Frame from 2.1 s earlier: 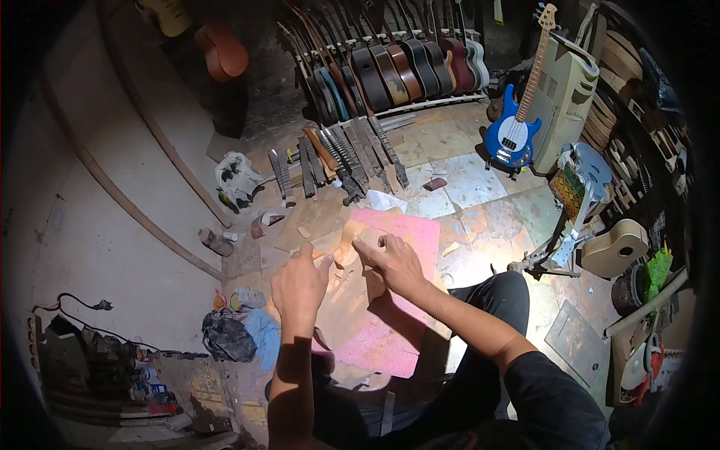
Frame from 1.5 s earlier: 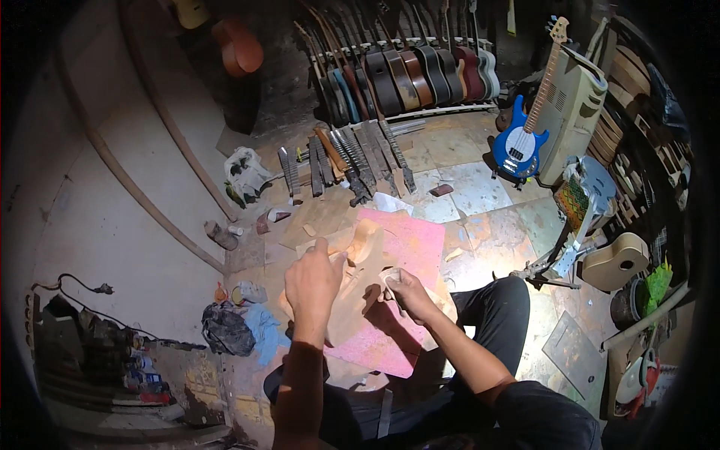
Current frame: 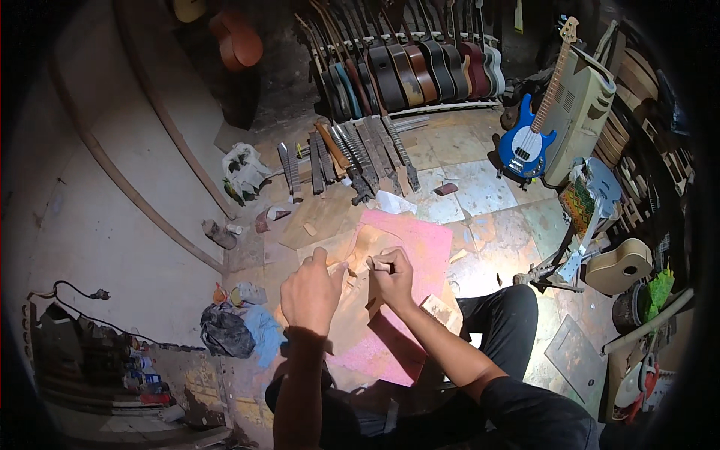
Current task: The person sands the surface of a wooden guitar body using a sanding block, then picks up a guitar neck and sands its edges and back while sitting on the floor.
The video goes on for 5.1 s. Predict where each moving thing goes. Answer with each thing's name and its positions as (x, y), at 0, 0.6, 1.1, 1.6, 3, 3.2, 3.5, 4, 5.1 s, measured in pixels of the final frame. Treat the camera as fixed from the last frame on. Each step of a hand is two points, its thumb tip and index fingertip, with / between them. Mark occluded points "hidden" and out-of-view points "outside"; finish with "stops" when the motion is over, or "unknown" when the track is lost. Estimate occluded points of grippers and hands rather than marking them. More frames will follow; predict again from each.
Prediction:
unfinished wooden guitar body: (351, 287) (351, 290) (356, 295) (362, 301) (367, 303) (373, 305) (374, 307) (379, 304) (371, 304)
flat sanding block: (381, 264) (376, 268) (379, 285) (410, 269) (403, 321) (368, 323) (357, 321) (362, 327) (365, 343)
left hand: (343, 266)/(320, 264) (344, 266)/(321, 264) (351, 270)/(327, 269) (346, 274)/(321, 269) (356, 337)/(329, 313) (363, 341)/(337, 317) (368, 343)/(340, 316) (371, 345)/(350, 325) (366, 338)/(336, 320)
right hand: (368, 260)/(376, 262) (362, 264)/(373, 268) (371, 292)/(376, 252) (401, 269)/(419, 238) (410, 342)/(396, 323) (391, 352)/(367, 323) (383, 349)/(346, 318) (382, 352)/(356, 321) (384, 358)/(358, 335)

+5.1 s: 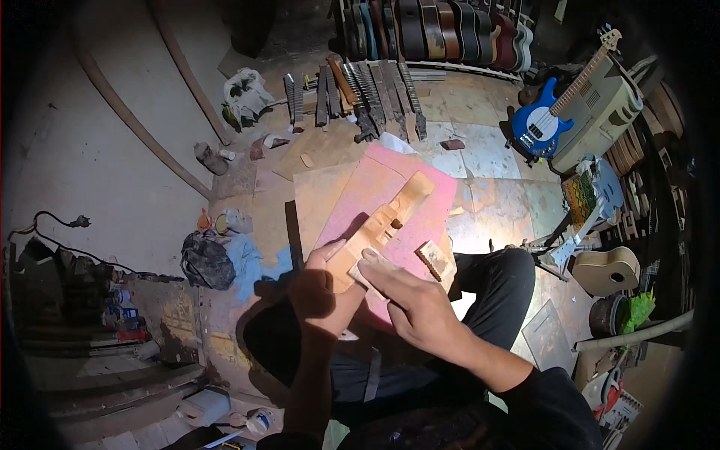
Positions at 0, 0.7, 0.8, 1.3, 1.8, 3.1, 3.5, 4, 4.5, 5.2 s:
unfinished wooden guitar body: (377, 234) (384, 231) (378, 231) (382, 226) (381, 232) (371, 233) (372, 224) (368, 225) (392, 233) (378, 243)
flat sanding block: (370, 273) (357, 247) (361, 257) (363, 245) (373, 264) (431, 262) (442, 281) (422, 290) (424, 271) (443, 263)
left hand: (366, 271)/(336, 246) (364, 280)/(340, 254) (360, 275)/(337, 250) (370, 273)/(348, 248) (367, 276)/(343, 251) (360, 268)/(339, 239) (349, 260)/(346, 237) (363, 245)/(355, 208) (400, 246)/(406, 208) (372, 222)/(357, 213)
right hand: (389, 294)/(365, 262) (387, 278)/(354, 242) (388, 288)/(356, 254) (386, 268)/(357, 237) (390, 290)/(366, 259) (445, 293)/(420, 259) (451, 303)/(436, 280) (428, 311)/(414, 289) (420, 295)/(422, 256) (411, 296)/(433, 247)

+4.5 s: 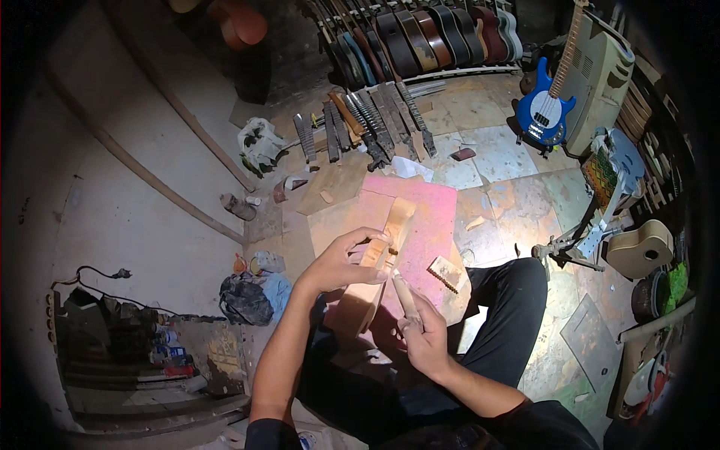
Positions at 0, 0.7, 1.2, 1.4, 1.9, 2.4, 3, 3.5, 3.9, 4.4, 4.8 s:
unfinished wooden guitar body: (374, 267) (361, 277) (370, 259) (363, 258) (379, 251) (380, 246) (379, 248) (385, 257) (399, 268) (395, 262) (382, 255)
flat sanding block: (405, 298) (417, 290) (437, 200) (412, 210) (403, 221) (402, 209) (408, 224) (411, 196) (418, 233) (435, 199) (417, 212)
left hand: (382, 277)/(386, 241) (352, 259)/(338, 253) (393, 252)/(358, 253) (393, 246)/(361, 255) (394, 239)/(372, 222) (395, 236)/(379, 217) (394, 237)/(375, 217) (404, 244)/(387, 227) (416, 258)/(399, 246) (422, 249)/(401, 234) (407, 243)/(382, 228)
right hand: (405, 321)/(399, 285) (391, 324)/(405, 277) (434, 225)/(430, 197) (430, 252)/(403, 214) (425, 249)/(396, 218) (428, 240)/(400, 208) (423, 247)/(403, 219) (424, 221)/(407, 193) (431, 244)/(416, 226) (445, 232)/(424, 196) (432, 246)/(410, 214)

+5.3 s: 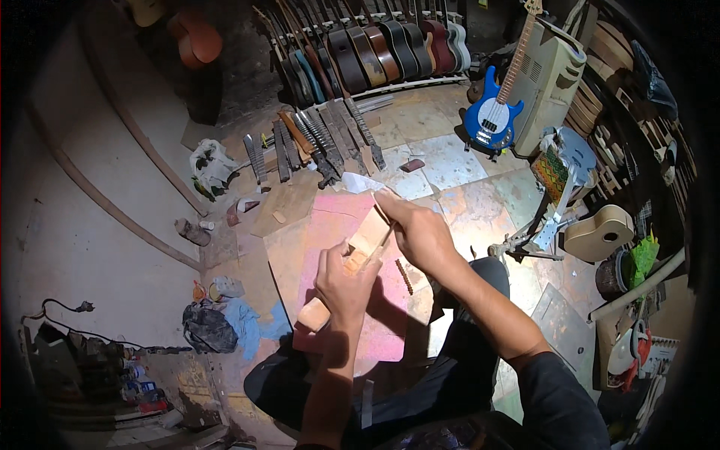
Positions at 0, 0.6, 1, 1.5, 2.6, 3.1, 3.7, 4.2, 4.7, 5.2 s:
unfinished wooden guitar body: (350, 267) (348, 266) (339, 267) (339, 269) (337, 264) stops
flat sanding block: (386, 206) (379, 205) (379, 227) (372, 208) (362, 213) (364, 234) (364, 236) (354, 216) (358, 222) (360, 234)
left hand: (374, 257)/(346, 245) (363, 253)/(338, 243) (356, 253)/(335, 244) (360, 251)/(338, 241) (353, 248)/(333, 237) (341, 247)/(329, 238) (335, 247)/(328, 237) (350, 249)/(335, 241) (350, 250)/(327, 240) (350, 252)/(329, 241)
right hand: (399, 222)/(379, 193) (390, 235)/(372, 203) (390, 249)/(372, 220) (386, 235)/(366, 203) (382, 236)/(360, 203) (380, 264)/(350, 236) (376, 264)/(350, 240) (374, 237)/(348, 207) (379, 242)/(358, 213) (373, 262)/(349, 237)

